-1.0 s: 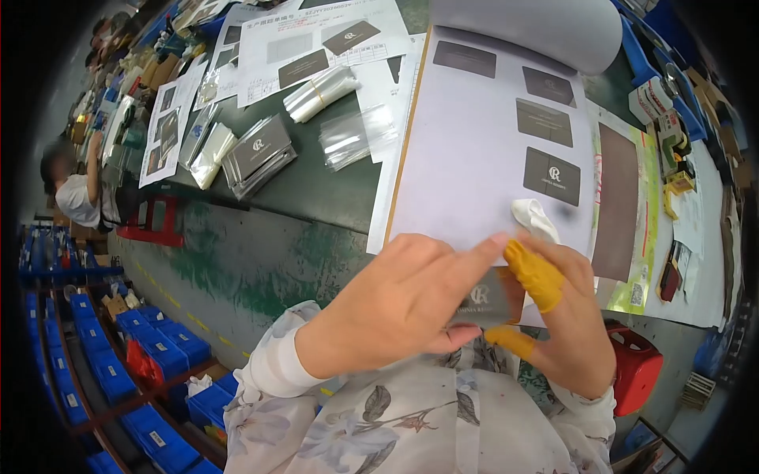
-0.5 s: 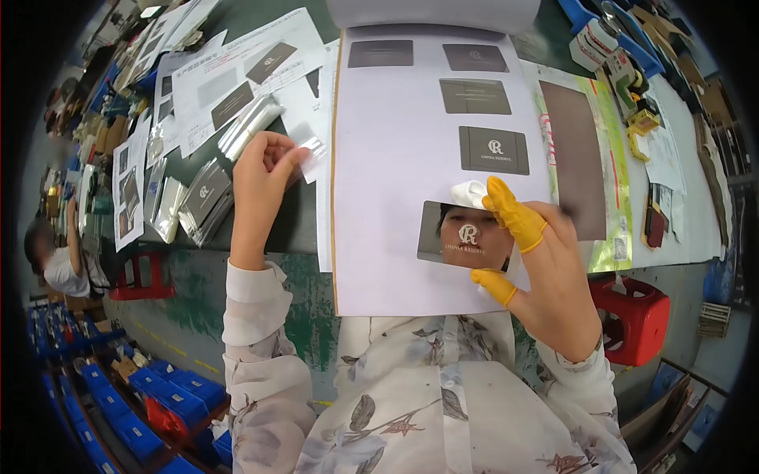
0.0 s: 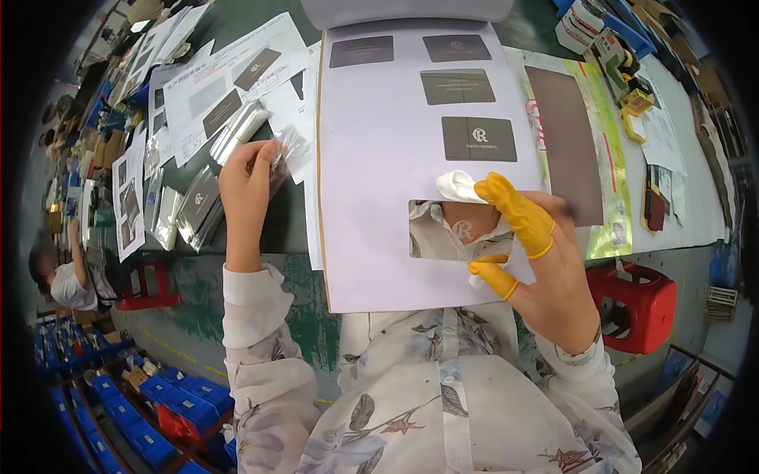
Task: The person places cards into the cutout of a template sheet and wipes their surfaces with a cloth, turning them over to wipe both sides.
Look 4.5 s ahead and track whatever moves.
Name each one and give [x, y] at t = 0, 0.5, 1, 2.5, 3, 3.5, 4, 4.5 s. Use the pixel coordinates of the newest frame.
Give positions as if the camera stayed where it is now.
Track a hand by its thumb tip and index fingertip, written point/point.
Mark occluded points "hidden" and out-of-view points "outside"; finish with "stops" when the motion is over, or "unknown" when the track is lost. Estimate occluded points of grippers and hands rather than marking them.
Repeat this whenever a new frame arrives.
glossy dark metal card: [460, 230] [456, 229] [444, 270] [203, 205] stops
glossy dark metal card: [362, 51] [362, 51] [362, 51] [362, 50] [352, 69] [373, 218] [393, 204] [399, 201]
white wiping cloth: [459, 186] [459, 186] [459, 186] [461, 194] [473, 205] [443, 205] [428, 263] [427, 274]
clear plastic sleeve: [288, 158] [353, 265] [367, 282] hidden hidden hidden hidden hidden
left hand: [273, 145]/[274, 149] [335, 245]/[344, 244] [371, 262]/[381, 262] [349, 76]/[347, 39] [342, 92]/[327, 41] [373, 263]/[358, 187] [395, 236]/[395, 236] [414, 228]/[413, 224]
right hand: [484, 268]/[495, 193] [477, 264]/[479, 203] [470, 294]/[455, 233] [474, 243]/[477, 194] [479, 236]/[491, 187] [457, 218]/[460, 196] [488, 246]/[483, 238] [459, 303]/[440, 285]

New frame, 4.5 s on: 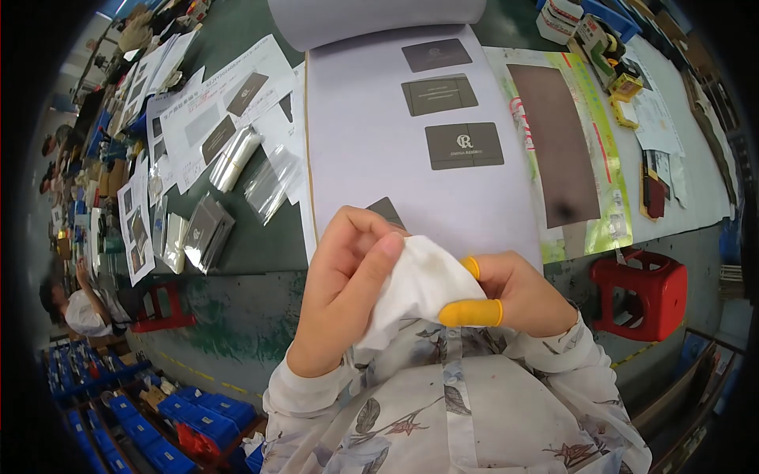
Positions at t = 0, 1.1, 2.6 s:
glossy dark metal card: [383, 217] [378, 227] [373, 271]
white wiping cloth: [415, 284] [646, 138] [432, 261]
left hand: [396, 243]/[396, 239] [358, 275]/[330, 221] [363, 306]/[331, 253]
right hand: [447, 310]/[429, 294] [650, 166]/[647, 158] [458, 286]/[452, 273]

